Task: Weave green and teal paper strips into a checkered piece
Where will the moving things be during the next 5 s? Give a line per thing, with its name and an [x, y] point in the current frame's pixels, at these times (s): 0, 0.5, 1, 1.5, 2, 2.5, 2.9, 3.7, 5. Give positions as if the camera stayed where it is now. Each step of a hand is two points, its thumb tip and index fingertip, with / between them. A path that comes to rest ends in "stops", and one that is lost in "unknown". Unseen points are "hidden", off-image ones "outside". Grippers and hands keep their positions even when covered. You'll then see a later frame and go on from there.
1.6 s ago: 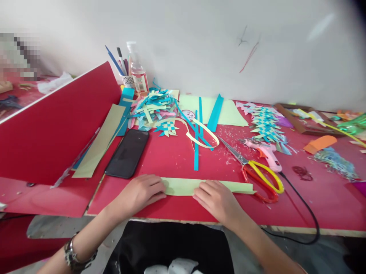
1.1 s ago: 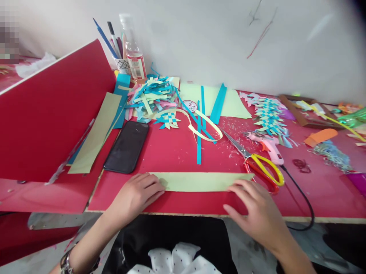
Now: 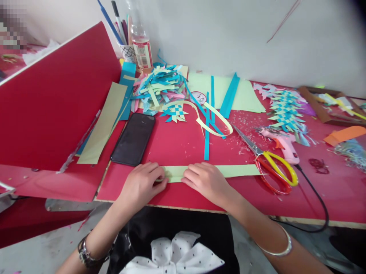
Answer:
creased light green paper strip: [203, 172] [205, 172] [207, 172] [205, 173] [194, 174] [188, 174] stops
left hand: [165, 177]/[160, 182] [160, 175]/[164, 174] [172, 191]/[179, 181] [194, 214]/[192, 181] [191, 191]/[192, 179] [189, 177]/[184, 178] [198, 177]/[192, 177] [204, 179]/[195, 179] [136, 176]/[136, 171]
right hand: [183, 178]/[190, 180] [184, 177]/[189, 179] [184, 176]/[189, 179] [208, 176]/[213, 178] [204, 180]/[208, 184] [218, 182]/[222, 185] [219, 181]/[225, 185] [233, 180]/[237, 186] [237, 180]/[242, 185]

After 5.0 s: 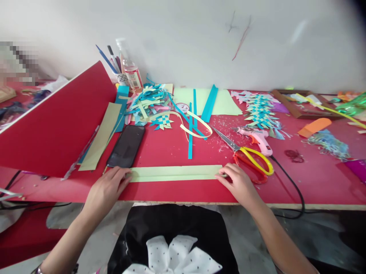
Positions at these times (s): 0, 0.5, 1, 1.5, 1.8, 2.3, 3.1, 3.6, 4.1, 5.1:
creased light green paper strip: [173, 174] [175, 173] [175, 173] [174, 173] [173, 173] [174, 173] [175, 172] [176, 183] [189, 176] [171, 179]
left hand: [127, 178]/[129, 174] [179, 205]/[181, 182] [182, 205]/[183, 178] [180, 204]/[183, 178] unknown
right hand: [217, 174]/[221, 178] [213, 177]/[218, 178] [190, 177]/[195, 178] [212, 176]/[216, 178] [221, 175]/[222, 177] [225, 176]/[226, 174] [192, 176]/[190, 179] [192, 175]/[193, 182] [217, 173]/[218, 181] [204, 178]/[203, 184]

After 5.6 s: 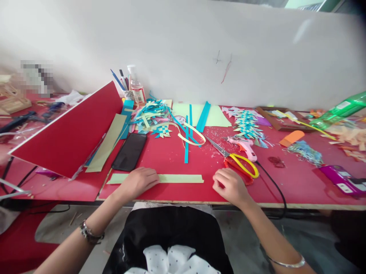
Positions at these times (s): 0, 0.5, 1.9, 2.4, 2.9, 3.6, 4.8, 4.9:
creased light green paper strip: [157, 179] [171, 180] [173, 178] stops
left hand: [159, 181]/[156, 183] [162, 184]/[159, 185] [169, 200]/[170, 181] [164, 204]/[165, 181] [139, 201]/[141, 182] [143, 202]/[145, 182] stops
right hand: [215, 178]/[213, 184] [180, 182]/[181, 186] [190, 179]/[193, 180] [214, 178]/[213, 180] [219, 178]/[215, 179] [176, 180]/[181, 174] [204, 181]/[202, 180] [202, 179]/[201, 179]

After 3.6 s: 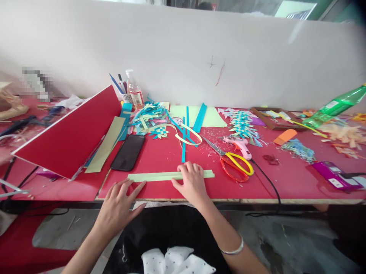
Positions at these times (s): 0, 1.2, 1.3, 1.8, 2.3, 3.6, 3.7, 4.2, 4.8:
creased light green paper strip: [171, 176] [172, 176] [171, 176] [179, 192] [183, 173] [180, 173] [179, 174] [181, 176] [181, 177]
left hand: [142, 200]/[144, 181] [139, 199]/[143, 179] [141, 199]/[144, 179] [126, 178]/[130, 171] [181, 133]/[179, 143] [174, 137]/[177, 139] [174, 136]/[176, 140] [180, 140]/[179, 146] [180, 138]/[179, 146]
right hand: [175, 179]/[179, 173] [201, 179]/[199, 178] [200, 177]/[198, 178] [207, 167]/[203, 169] [186, 131]/[181, 133] [175, 145]/[177, 147] [175, 146]/[177, 149] [178, 138]/[182, 147] [179, 139]/[181, 146]

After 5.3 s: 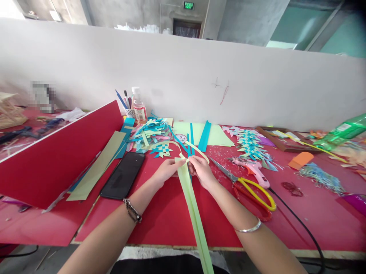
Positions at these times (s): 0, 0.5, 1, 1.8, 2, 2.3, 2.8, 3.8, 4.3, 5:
creased light green paper strip: [192, 209] [188, 208] [194, 205] [197, 202] [193, 201] [194, 200] [192, 200] [195, 195] [194, 182] [188, 177]

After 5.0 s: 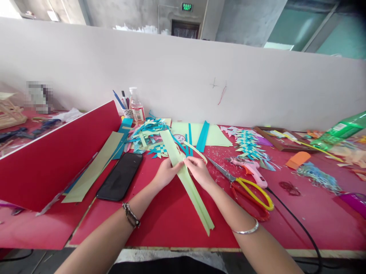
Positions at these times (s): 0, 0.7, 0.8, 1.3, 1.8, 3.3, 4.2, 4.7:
creased light green paper strip: [185, 177] [183, 181] [183, 183] [185, 175] [182, 171] [179, 161] [174, 159] [174, 154]

